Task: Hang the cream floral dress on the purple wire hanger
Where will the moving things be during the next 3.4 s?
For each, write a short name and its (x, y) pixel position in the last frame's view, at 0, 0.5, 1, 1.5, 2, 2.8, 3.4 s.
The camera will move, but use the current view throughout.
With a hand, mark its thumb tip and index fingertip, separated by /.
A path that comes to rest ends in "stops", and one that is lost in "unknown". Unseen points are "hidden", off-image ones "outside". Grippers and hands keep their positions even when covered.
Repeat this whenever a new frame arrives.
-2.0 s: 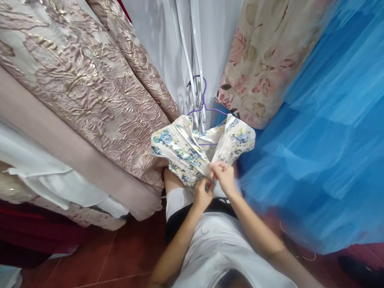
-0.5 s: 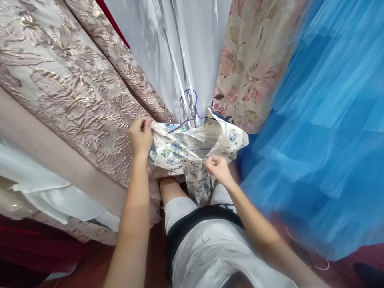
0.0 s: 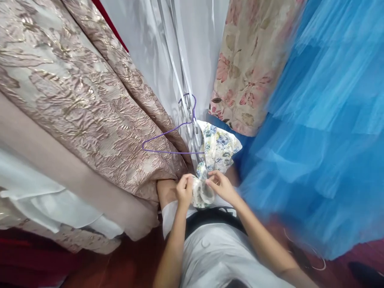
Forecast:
cream dress with blue flowers: (213, 160) (216, 169) (224, 183) (220, 205) (199, 189) (179, 180) (176, 178)
left hand: (191, 178)/(194, 178) (203, 174)/(208, 169) (191, 162)/(193, 156) (201, 199)/(198, 200) (158, 186)/(163, 187) (129, 155)/(135, 164) (128, 147)/(133, 157)
right hand: (206, 183)/(207, 178) (216, 182)/(217, 167) (230, 175)/(234, 179) (222, 206)/(226, 205) (225, 160)/(217, 149) (216, 162)/(206, 152) (210, 167)/(200, 159)

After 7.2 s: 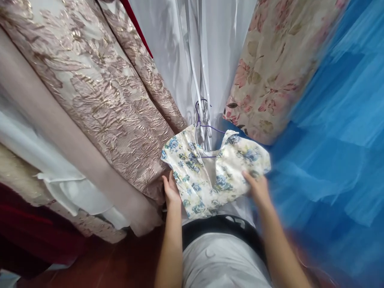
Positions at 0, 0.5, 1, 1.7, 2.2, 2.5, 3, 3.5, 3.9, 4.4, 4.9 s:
cream dress with blue flowers: (211, 180) (201, 173) (200, 174) (199, 170) (202, 166) (203, 163) (202, 170) (195, 168) (201, 177) (214, 199) (215, 192)
left hand: (167, 173)/(177, 168) (191, 186)/(190, 179) (190, 187)/(186, 181) (211, 202)/(214, 200) (216, 209)/(218, 211) (205, 184)/(207, 185) (200, 139)/(202, 141) (162, 124)/(165, 125) (154, 160)/(157, 166) (203, 176)/(204, 179) (192, 196)/(192, 196)
right hand: (242, 171)/(244, 169) (207, 194)/(210, 188) (205, 193)/(208, 199) (211, 182)/(211, 189) (205, 139)/(205, 143) (205, 141)/(206, 146) (204, 145)/(207, 151) (205, 170)/(208, 176) (208, 177)/(211, 183) (201, 193)/(208, 193) (245, 165)/(248, 171)

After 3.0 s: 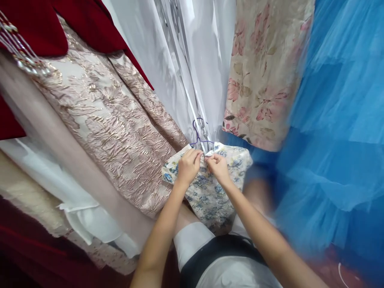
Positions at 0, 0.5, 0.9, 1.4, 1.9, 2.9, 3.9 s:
cream dress with blue flowers: (207, 184) (200, 182) (208, 191) (223, 212) (224, 205) (219, 179) (214, 185)
purple wire hanger: (201, 142) (201, 142) (201, 142) (201, 142) (201, 142) (199, 150) (196, 149)
left hand: (201, 154)/(203, 155) (165, 145)/(168, 146) (161, 179)/(165, 185) (210, 190)/(212, 193) (201, 212)/(202, 212) (174, 179)/(178, 180) (169, 171)/(173, 169)
right hand: (206, 159)/(209, 164) (211, 183)/(214, 188) (214, 190)/(218, 196) (209, 207)/(217, 207) (246, 174)/(251, 180) (227, 145)/(228, 146) (222, 156)/(222, 157)

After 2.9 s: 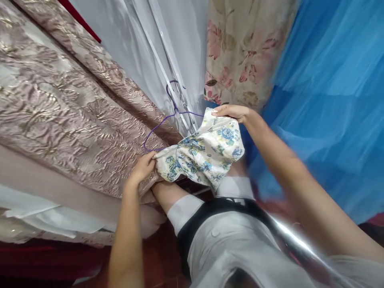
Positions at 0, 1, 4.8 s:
cream dress with blue flowers: (203, 154) (198, 160) (185, 170)
left hand: (155, 162)/(159, 161) (148, 153)/(151, 150) unknown
right hand: (209, 117)/(210, 118) (205, 131)/(205, 132) (199, 181)/(199, 181)

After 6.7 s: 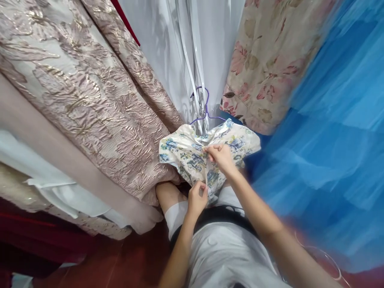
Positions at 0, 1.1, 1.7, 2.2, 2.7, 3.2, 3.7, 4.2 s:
cream dress with blue flowers: (204, 160) (207, 160) (217, 161) (232, 156) (244, 196) (242, 182) (206, 166) (202, 161)
purple wire hanger: (207, 118) (207, 118) (207, 118) (207, 118) (207, 118) (207, 118) (207, 118) (198, 123)
left hand: (206, 187)/(205, 190) (192, 114)/(193, 118) (174, 154)/(176, 158) (242, 166)/(245, 169) unknown
right hand: (205, 148)/(206, 156) (210, 147)/(212, 152) (213, 182)/(218, 186) unknown

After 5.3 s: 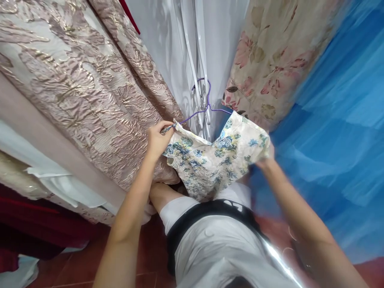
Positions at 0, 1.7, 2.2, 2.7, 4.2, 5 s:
cream dress with blue flowers: (213, 160) hidden (191, 163) (193, 162) (196, 153) (198, 157)
purple wire hanger: (207, 116) hidden (195, 117) stops

